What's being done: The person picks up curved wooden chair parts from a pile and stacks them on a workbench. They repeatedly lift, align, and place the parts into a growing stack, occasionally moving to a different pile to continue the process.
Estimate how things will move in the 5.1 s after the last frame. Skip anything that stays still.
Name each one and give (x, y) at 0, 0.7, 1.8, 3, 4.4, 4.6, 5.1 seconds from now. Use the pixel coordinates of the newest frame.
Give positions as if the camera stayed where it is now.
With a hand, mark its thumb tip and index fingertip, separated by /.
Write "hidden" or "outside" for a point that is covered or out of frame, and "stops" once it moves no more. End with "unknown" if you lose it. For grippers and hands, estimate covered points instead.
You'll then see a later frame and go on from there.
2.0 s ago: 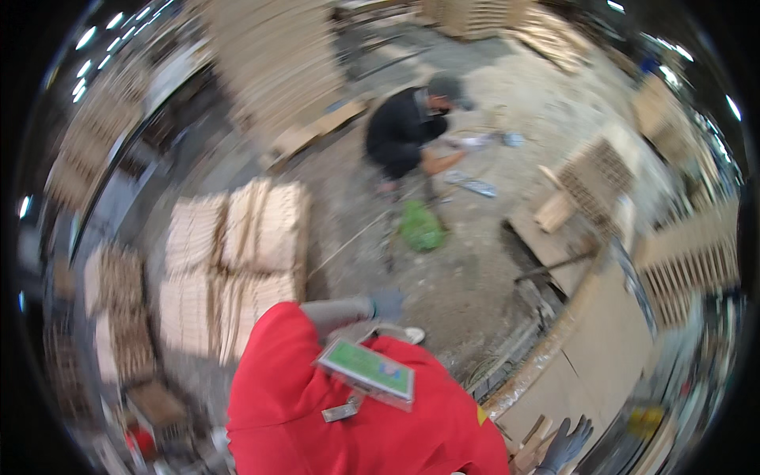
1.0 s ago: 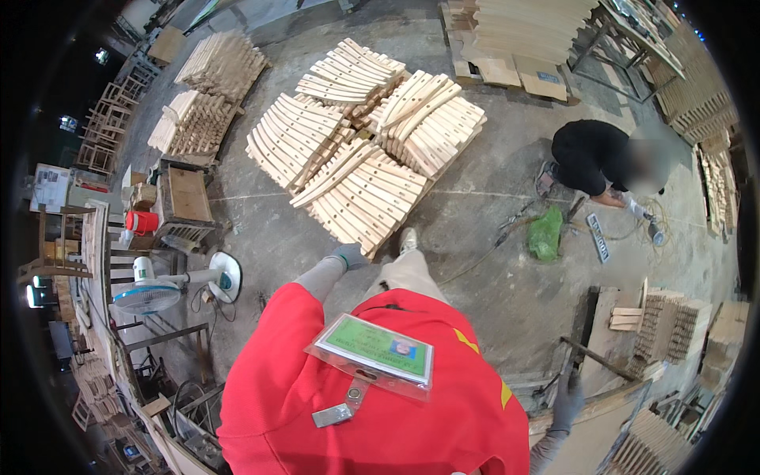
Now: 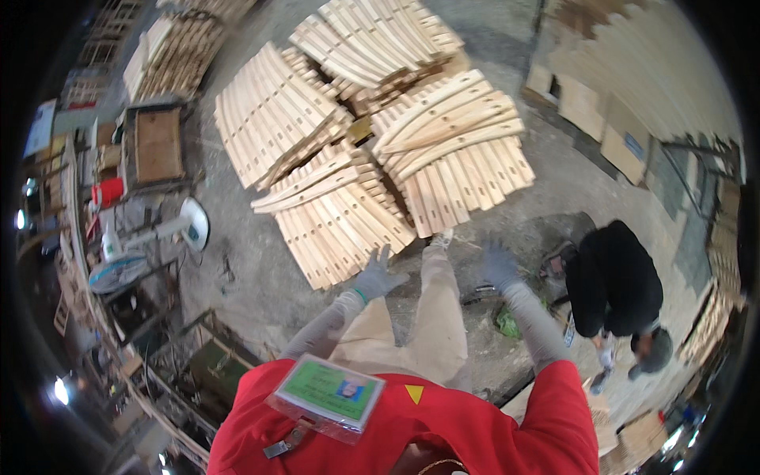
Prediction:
bundle of curved wooden chair parts: (309, 184) (309, 184) (330, 205) (347, 208) (454, 154) (448, 151) (420, 149)
left hand: (408, 280)/(386, 244) (328, 263)/(306, 250) (325, 248)/(314, 217) (346, 233)/(334, 224) (456, 175)/(453, 165) (451, 175)/(448, 165) (425, 176)/(423, 166)
right hand: (476, 264)/(484, 231) (437, 156)/(427, 146) (388, 203)/(402, 188) (353, 222)/(367, 212) (474, 173)/(500, 180) (471, 176)/(503, 176) (455, 156)/(473, 147)

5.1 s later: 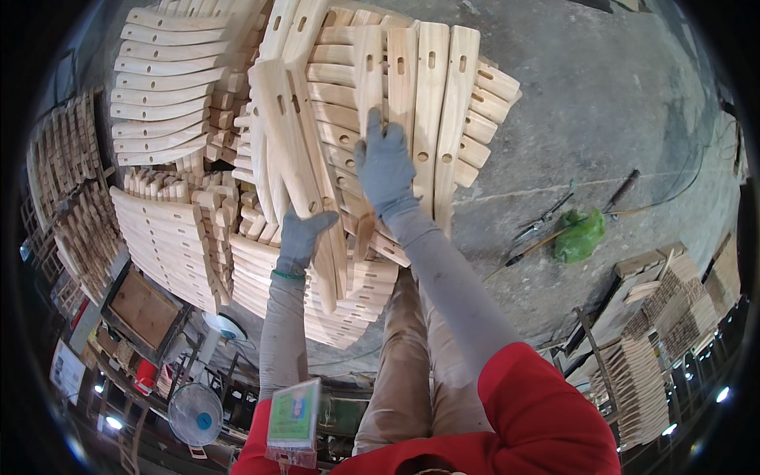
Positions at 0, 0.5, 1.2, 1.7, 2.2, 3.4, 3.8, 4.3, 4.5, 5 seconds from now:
bundle of curved wooden chair parts: (303, 178) (372, 150) (387, 138) (393, 140) (379, 141) outside outside outside outside outside
left hand: (335, 216)/(326, 196) (379, 168)/(366, 160) (383, 165)/(338, 137) (385, 159)/(353, 138) (370, 132)/(369, 126) outside outside/(590, 474) outside/(506, 473) outside outside/(526, 468)
right hand: (355, 146)/(372, 110) (430, 148)/(457, 138) (412, 153)/(439, 129) (401, 165)/(434, 136) (396, 140)/(402, 135) outside outside outside outside outside

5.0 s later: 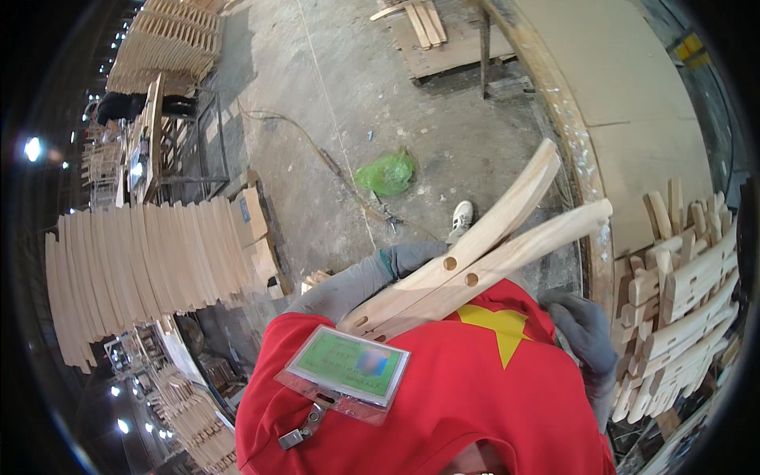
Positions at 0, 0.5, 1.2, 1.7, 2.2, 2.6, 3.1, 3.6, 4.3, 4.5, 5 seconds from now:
bundle of curved wooden chair parts: (461, 271) (469, 158) (626, 236) (667, 238) (689, 250) (708, 277) (716, 307) (731, 314) (681, 252) (680, 241) (696, 290)
pair of curved wooden chair parts: hidden hidden (710, 313) (666, 396) stops
pair of curved wooden chair parts: hidden hidden hidden hidden hidden hidden hidden hidden (736, 271) (731, 265) (730, 288)
left hand: (453, 253)/(476, 261) (458, 137)/(479, 151) (704, 218)/(710, 232) (728, 266)/(728, 269) unknown
right hand: (548, 318)/(544, 305) (445, 173)/(460, 158) unknown

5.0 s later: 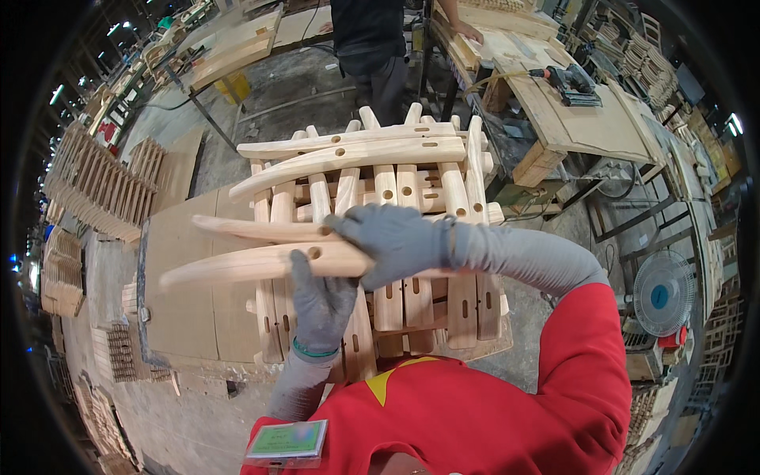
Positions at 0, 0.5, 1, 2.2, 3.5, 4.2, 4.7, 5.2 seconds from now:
bundle of curved wooden chair parts: (318, 252) (353, 202) (342, 179) hidden hidden hidden hidden hidden
left hand: (292, 254)/(314, 231) (281, 323)/(293, 293) (307, 426)/(305, 415) outside (467, 457)/(470, 444) (464, 455)/(466, 445) outside outside
right hand: (365, 277)/(331, 223) (403, 226)/(385, 173) (419, 181)/(403, 144) outside (467, 457)/(470, 466) (455, 463)/(453, 470) (452, 468)/(454, 473) outside

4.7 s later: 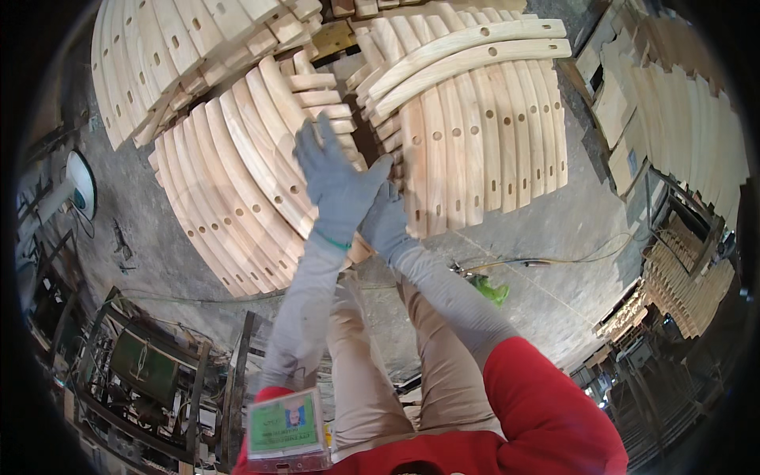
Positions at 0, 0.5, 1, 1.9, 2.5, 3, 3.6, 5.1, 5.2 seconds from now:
pair of curved wooden chair parts: (465, 50) (471, 45) (310, 198) (249, 211) (263, 200) (261, 188) (253, 218) (228, 226) (230, 232)
curved wooden chair part: (297, 125) (295, 137) (295, 137) (295, 137) (327, 161) (321, 156) (334, 163) (266, 208) (281, 208)
left hand: (383, 159)/(322, 117) (460, 71)/(466, 22) (321, 213)/(348, 157) (289, 231)/(232, 234) (312, 228)/(249, 226) (317, 202)/(255, 212) (299, 233)/(244, 244) (251, 241)/(227, 233) (244, 249)/(227, 237)
right hand: (352, 211)/(367, 178) (451, 212)/(465, 189) (404, 218)/(417, 163) (309, 243)/(323, 201) (333, 205)/(348, 151) (322, 202)/(347, 150) (323, 191)/(340, 156) (264, 235)/(280, 204) (267, 238)/(283, 206)

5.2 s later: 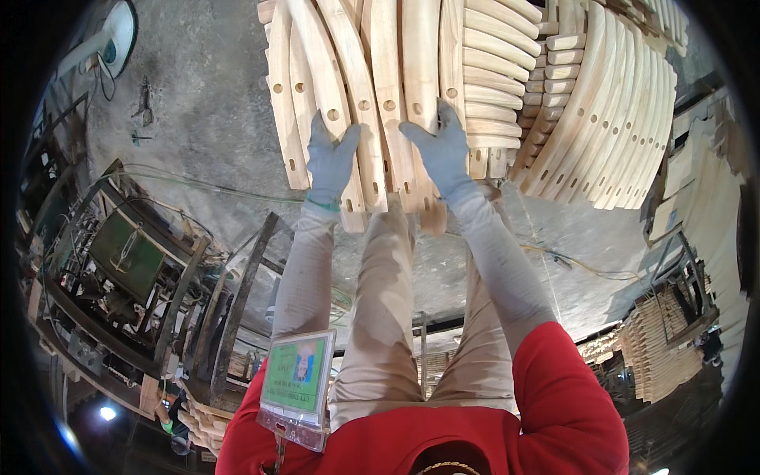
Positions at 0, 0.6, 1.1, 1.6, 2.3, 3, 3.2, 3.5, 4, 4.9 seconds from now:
pair of curved wooden chair parts: (338, 101) (335, 83) (329, 107) (329, 107) (325, 91) (344, 86) (357, 100) (466, 97) (466, 97) (339, 116)
curved wooden chair part: (418, 101) (385, 81) (374, 86) (374, 86) (374, 86) (382, 83) (372, 88) stops
curved wooden chair part: hidden hidden hidden hidden hidden (419, 88) (405, 87) (405, 87) (433, 75) (325, 104)
curved wooden chair part: hidden hidden hidden hidden hidden (601, 119) (601, 119) (603, 124) (588, 116) (440, 139)
left hand: (364, 126)/(337, 103) (389, 121)/(332, 103) (502, 120)/(458, 93) (572, 135)/(553, 92) (373, 141)/(325, 113) (396, 131)/(327, 113) (387, 130)/(309, 116) (480, 142)/(438, 105) (481, 111)/(434, 86) (363, 147)/(315, 131)
right hand: (404, 125)/(431, 99) (393, 143)/(402, 114) (565, 136)/(587, 130) (575, 159)/(578, 153) (422, 113)/(450, 103) (407, 154)/(417, 125) (508, 155)/(537, 147) (542, 138)/(569, 137) (540, 133)/(566, 136) (391, 181)/(436, 137)

